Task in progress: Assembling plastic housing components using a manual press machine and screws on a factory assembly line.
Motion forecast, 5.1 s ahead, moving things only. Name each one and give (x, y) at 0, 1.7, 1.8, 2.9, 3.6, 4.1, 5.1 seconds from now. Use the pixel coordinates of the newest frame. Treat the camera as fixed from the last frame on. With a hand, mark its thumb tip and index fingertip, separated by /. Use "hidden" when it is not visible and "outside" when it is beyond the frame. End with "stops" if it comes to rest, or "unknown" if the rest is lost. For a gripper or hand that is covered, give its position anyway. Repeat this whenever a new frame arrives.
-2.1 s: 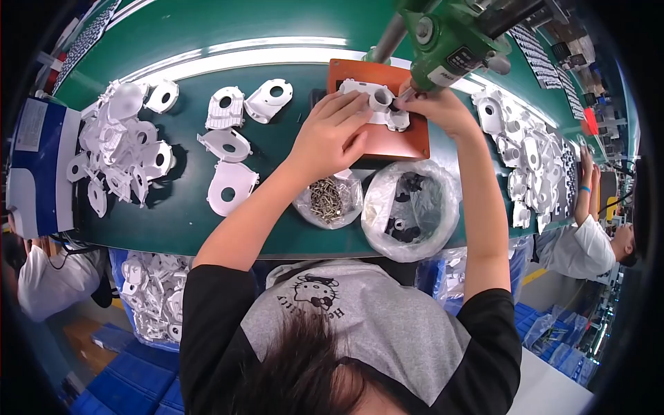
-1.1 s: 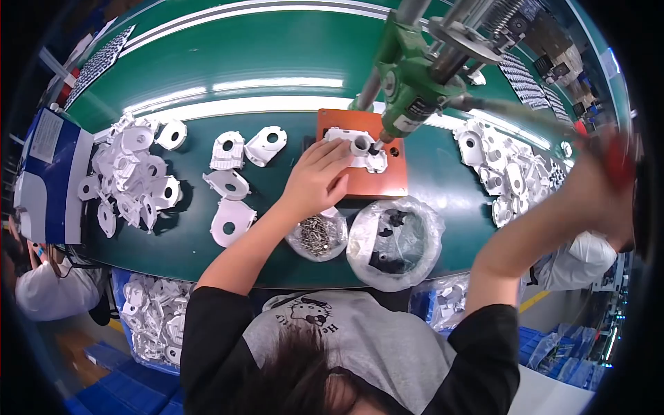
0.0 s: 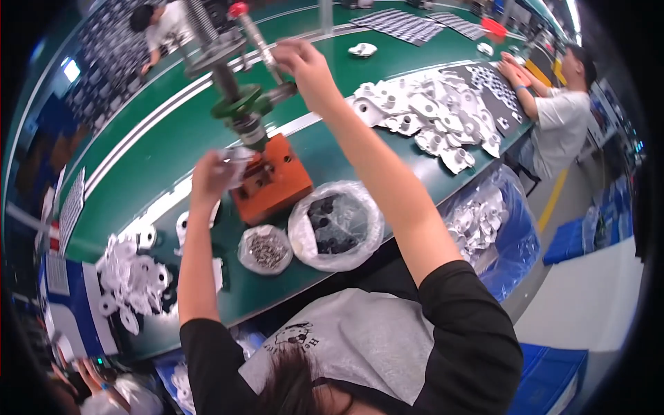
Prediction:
metal press lever with red knob: (261, 49) (273, 70) stops
white plastic housing with tube: (234, 166) (207, 111) stops
white plastic housing with tube: (456, 160) (330, 215) (332, 215) (261, 176) (260, 172) (267, 172) (271, 171)
white plastic cover plate with hole: (216, 274) (319, 219) (321, 220) hidden hidden hidden hidden
small black plastic cap: hidden hidden hidden hidden hidden (323, 212) (278, 163)
left hand: (234, 166)/(223, 164) (301, 243)/(292, 230) (308, 246)/(301, 233) (242, 167)/(236, 171) (244, 165)/(245, 161) (254, 174)/(247, 162) (260, 187)/(256, 177)
right hand: (280, 52)/(277, 44) (330, 214)/(328, 194) (330, 213)/(329, 193) (328, 236)/(328, 226) (325, 233)/(326, 229) (325, 214)/(326, 208) (280, 158)/(279, 141)

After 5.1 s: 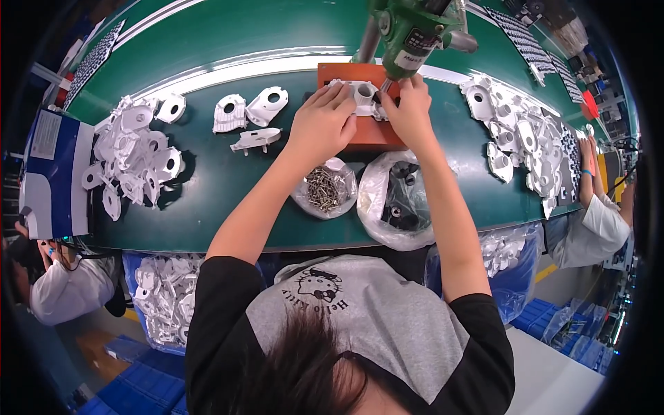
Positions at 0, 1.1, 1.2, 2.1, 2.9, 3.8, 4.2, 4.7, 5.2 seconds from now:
right hand: (382, 94)/(390, 75) (375, 137)/(377, 138) (391, 106)/(392, 109) (387, 96)/(388, 94) (387, 92)/(388, 93) (381, 94)/(387, 95) (380, 94)/(386, 95) (377, 95)/(386, 96) (380, 100)/(388, 98)

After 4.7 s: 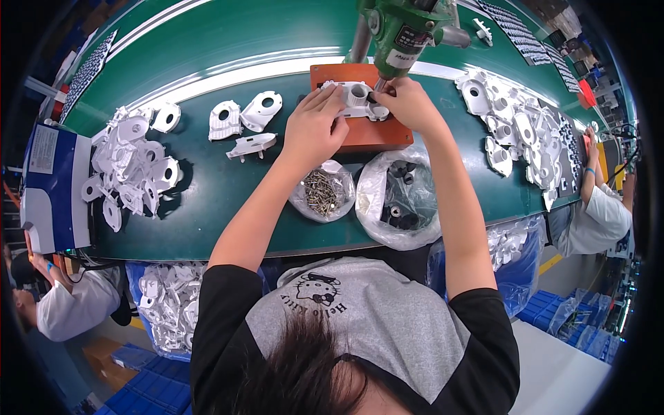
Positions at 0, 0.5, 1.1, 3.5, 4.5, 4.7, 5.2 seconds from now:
metal press lever with red knob: (453, 12) (453, 12) (453, 12) (496, 130) outside outside outside
white plastic housing with tube: (356, 100) (354, 100) (352, 100) (368, 97) (370, 101) (311, 84) (328, 12)
white plastic housing with tube: (498, 157) (498, 157) (498, 157) (498, 157) (498, 157) (498, 157) (484, 176)
right hand: (373, 95)/(382, 95) (376, 100)/(383, 97) (391, 94)/(391, 98) (510, 250)/(495, 242) (446, 22)/(435, 14) (471, 151)/(486, 137) (479, 171)/(496, 166)

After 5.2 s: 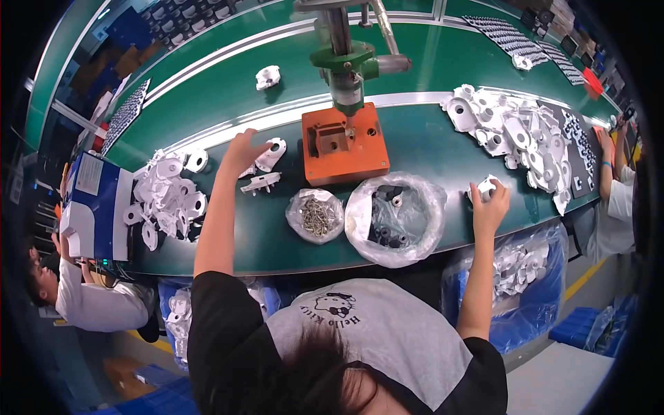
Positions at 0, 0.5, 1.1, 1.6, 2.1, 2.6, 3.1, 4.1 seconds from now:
white plastic housing with tube: (483, 191) (464, 205) (465, 206) (403, 199) (405, 200) (372, 184) (333, 135) (330, 136)
white plastic cover plate with hole: (247, 167) (232, 160) (235, 137) (399, 197) (398, 199) hidden hidden hidden
small black plastic cap: hidden hidden hidden hidden hidden hidden (386, 230) (349, 131)
left hand: (270, 144)/(253, 129) (272, 152)/(258, 133) (241, 144)/(228, 134) (389, 210)/(387, 178) (391, 213)/(390, 188) (362, 187)/(354, 167) (326, 116)/(325, 116) (324, 154)/(325, 147)
right hand: (474, 186)/(492, 178) (473, 221)/(473, 191) (470, 226)/(467, 187) (394, 217)/(411, 173) (399, 213)/(411, 182) (391, 218)/(401, 195) (383, 236)/(387, 231) (358, 143)/(356, 135)

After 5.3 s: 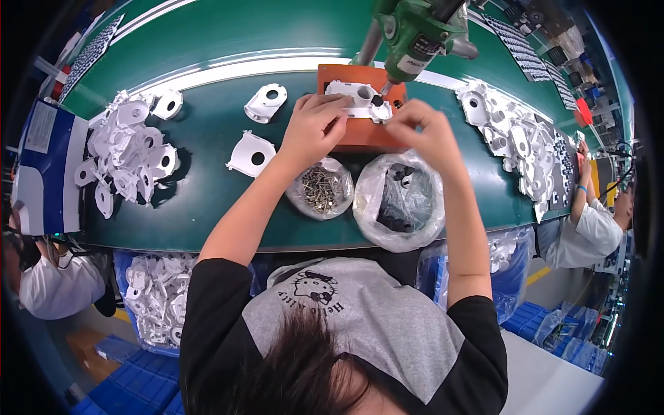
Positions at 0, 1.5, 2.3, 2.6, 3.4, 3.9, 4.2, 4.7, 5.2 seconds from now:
metal press lever with red knob: (464, 19) (464, 19) (495, 23) (501, 17) (538, 43) (477, 15) stops
white plastic housing with tube: (359, 102) (358, 92) (376, 88) (389, 80) (412, 107) (429, 118) (399, 112) (274, 36) (253, 11)
white plastic housing with tube: hidden hidden hidden hidden hidden (500, 138) (493, 154) (479, 160) (475, 173)
small black plastic cap: (378, 101) (379, 100) (385, 102) (385, 102) (385, 102) (385, 102) (390, 102) (288, 31) hidden
left hand: (343, 118)/(344, 113) (342, 118)/(347, 112) (349, 122)/(353, 114) (337, 120)/(343, 112) (333, 102)/(327, 74) (328, 105)/(309, 91) (341, 100)/(324, 100) (264, 62)/(249, 44) (173, 104)/(169, 96)
right hand: (392, 127)/(392, 126) (380, 101)/(387, 93) outside unknown

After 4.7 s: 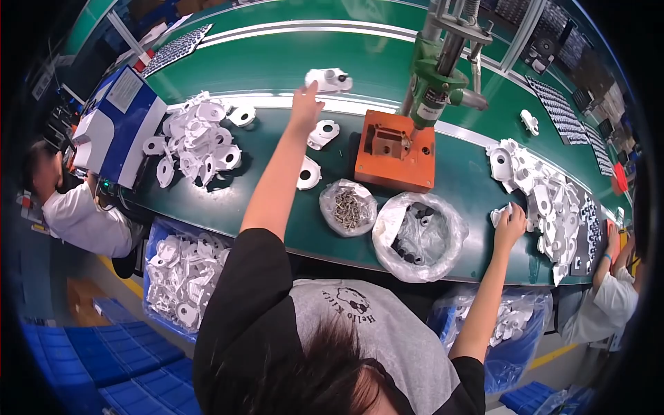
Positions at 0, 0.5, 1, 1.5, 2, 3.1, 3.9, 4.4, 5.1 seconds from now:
white plastic housing with tube: (328, 80) (314, 59) (314, 59) (314, 59) (314, 59) (314, 59) (314, 59) (314, 59) hidden
white plastic cover plate with hole: (242, 115) (243, 122) (411, 164) (441, 205) (427, 213) hidden hidden hidden hidden
white plastic housing with tube: (502, 216) (496, 226) (455, 204) (449, 203) (435, 211) (419, 214) stops
left hand: (322, 101)/(313, 83) (242, 118)/(239, 110) (403, 160)/(388, 159) (427, 223)/(426, 210) (419, 240)/(411, 224) (411, 201)/(408, 199) (412, 205)/(403, 212) (418, 201)/(400, 210) (407, 201)/(407, 204)
right hand: (507, 212)/(514, 202) (499, 238)/(500, 222) (459, 213)/(464, 200) (446, 212)/(455, 203) (439, 213)/(441, 210) (439, 215)/(434, 201) (441, 214)/(426, 209) (439, 217)/(426, 211) (439, 217)/(434, 206)

